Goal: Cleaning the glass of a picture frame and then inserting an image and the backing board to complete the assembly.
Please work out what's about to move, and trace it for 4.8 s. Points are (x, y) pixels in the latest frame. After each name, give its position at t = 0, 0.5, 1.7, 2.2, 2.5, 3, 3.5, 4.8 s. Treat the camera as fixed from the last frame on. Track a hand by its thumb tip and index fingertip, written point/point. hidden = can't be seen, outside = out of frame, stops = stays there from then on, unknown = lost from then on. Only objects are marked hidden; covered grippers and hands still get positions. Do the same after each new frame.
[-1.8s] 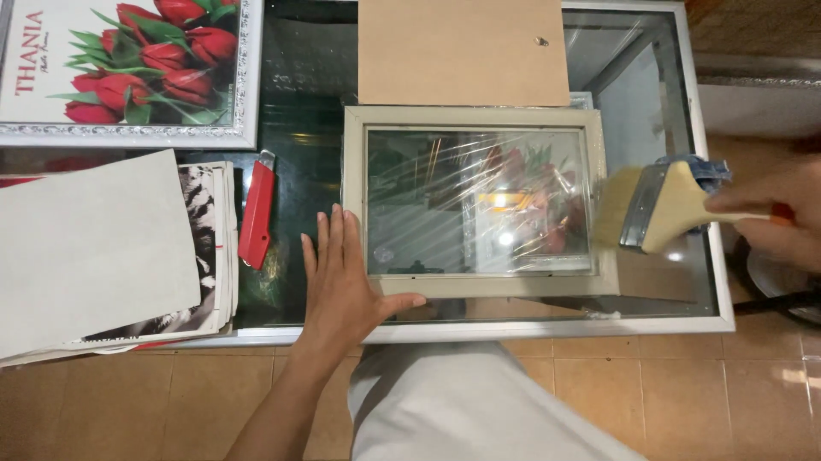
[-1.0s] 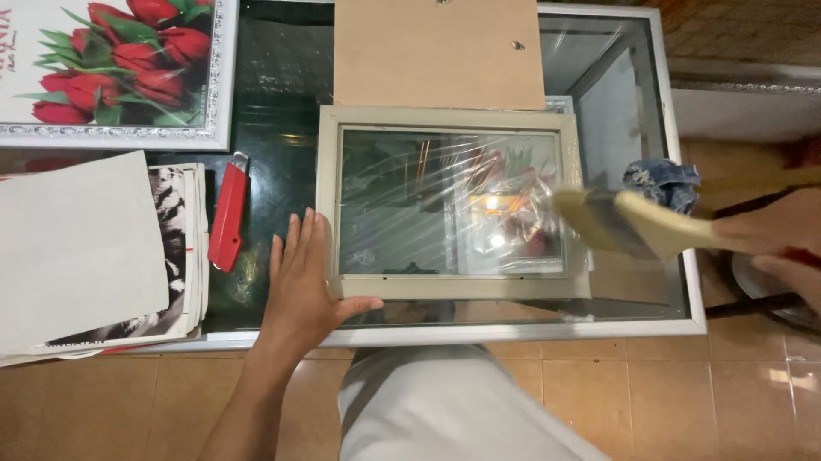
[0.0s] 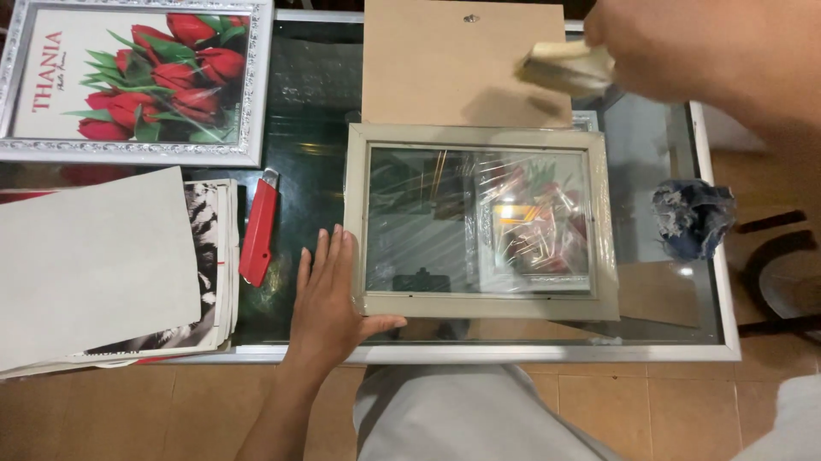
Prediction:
wide paintbrush with cream handle: (577, 67) (482, 65) (642, 20) (639, 102) (651, 108) stops
photo print with white back: (92, 266) (92, 266) (93, 260) (93, 256) (156, 250) (448, 219) (479, 218) (515, 242)
left hand: (403, 326)/(348, 236) (404, 327)/(345, 239) (36, 253)/(40, 256) (27, 238)/(25, 232) unknown
right hand: (620, 62)/(611, 57) (548, 63)/(547, 59) (693, 55)/(705, 38) (638, 143)/(656, 137) (612, 174)/(619, 159) (595, 210)/(579, 129) (611, 223)/(606, 191) (645, 231)/(648, 216)

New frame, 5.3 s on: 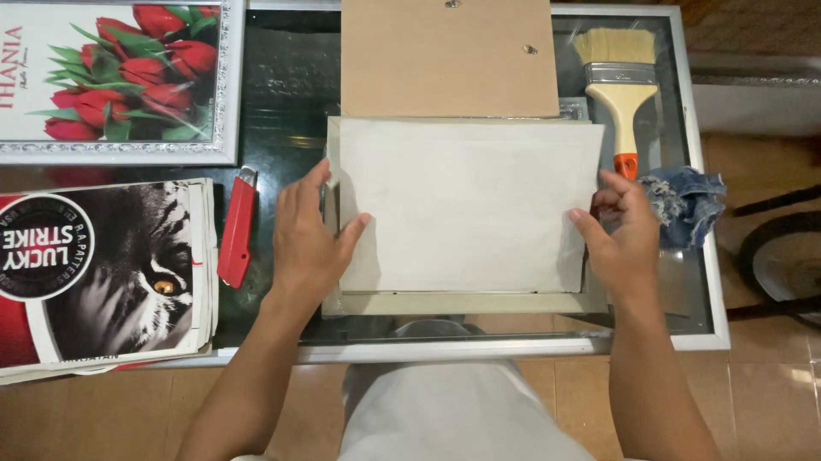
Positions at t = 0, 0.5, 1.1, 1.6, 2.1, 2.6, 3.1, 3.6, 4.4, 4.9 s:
brown backing board with metal hangers: (449, 50) (449, 50) (449, 50) (449, 50) (449, 50) (453, 56) (462, 50) (464, 208) (461, 216) (463, 216)
left hand: (361, 217)/(327, 165) (441, 252)/(417, 195) (437, 229)/(409, 176) (402, 188)/(392, 154) (385, 135)/(386, 129) (375, 105)/(361, 101) (355, 77)/(347, 63) (347, 260)/(336, 232) (359, 274)/(341, 235) (383, 290)/(348, 230)
right hand: (570, 210)/(606, 171) (516, 245)/(528, 199) (505, 236)/(523, 180) (527, 191)/(536, 156) (538, 146)/(544, 138) (548, 121)/(557, 110) (574, 78)/(576, 66) (585, 254)/(592, 222) (562, 269)/(588, 235) (553, 271)/(585, 229)

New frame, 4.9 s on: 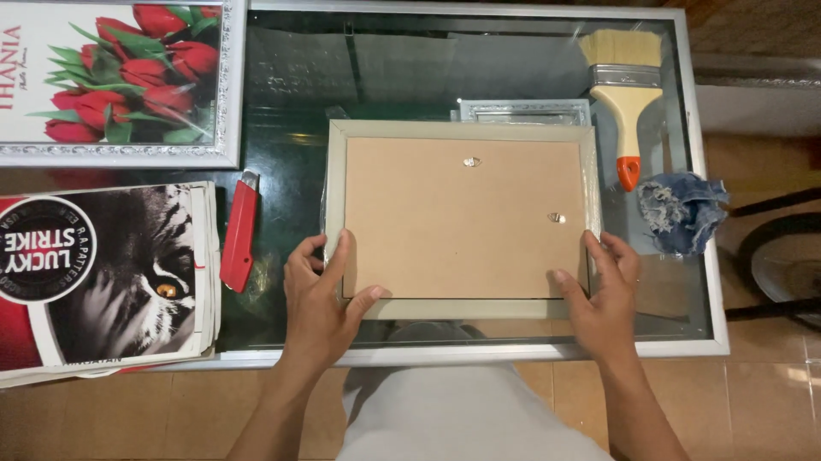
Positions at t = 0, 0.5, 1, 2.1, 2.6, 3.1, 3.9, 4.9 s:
left hand: (382, 291)/(347, 231) (392, 294)/(353, 232) (366, 216)/(357, 187) (342, 164)/(337, 162) (329, 212)/(324, 216) (341, 207)/(337, 212) (380, 285)/(381, 289) (340, 188)/(338, 190)
right hand: (554, 273)/(586, 231) (534, 300)/(579, 233) (554, 231)/(557, 206) (568, 181)/(583, 177) (577, 223)/(585, 229) (578, 210)/(579, 224) (544, 298)/(534, 296) (577, 197)/(582, 200)

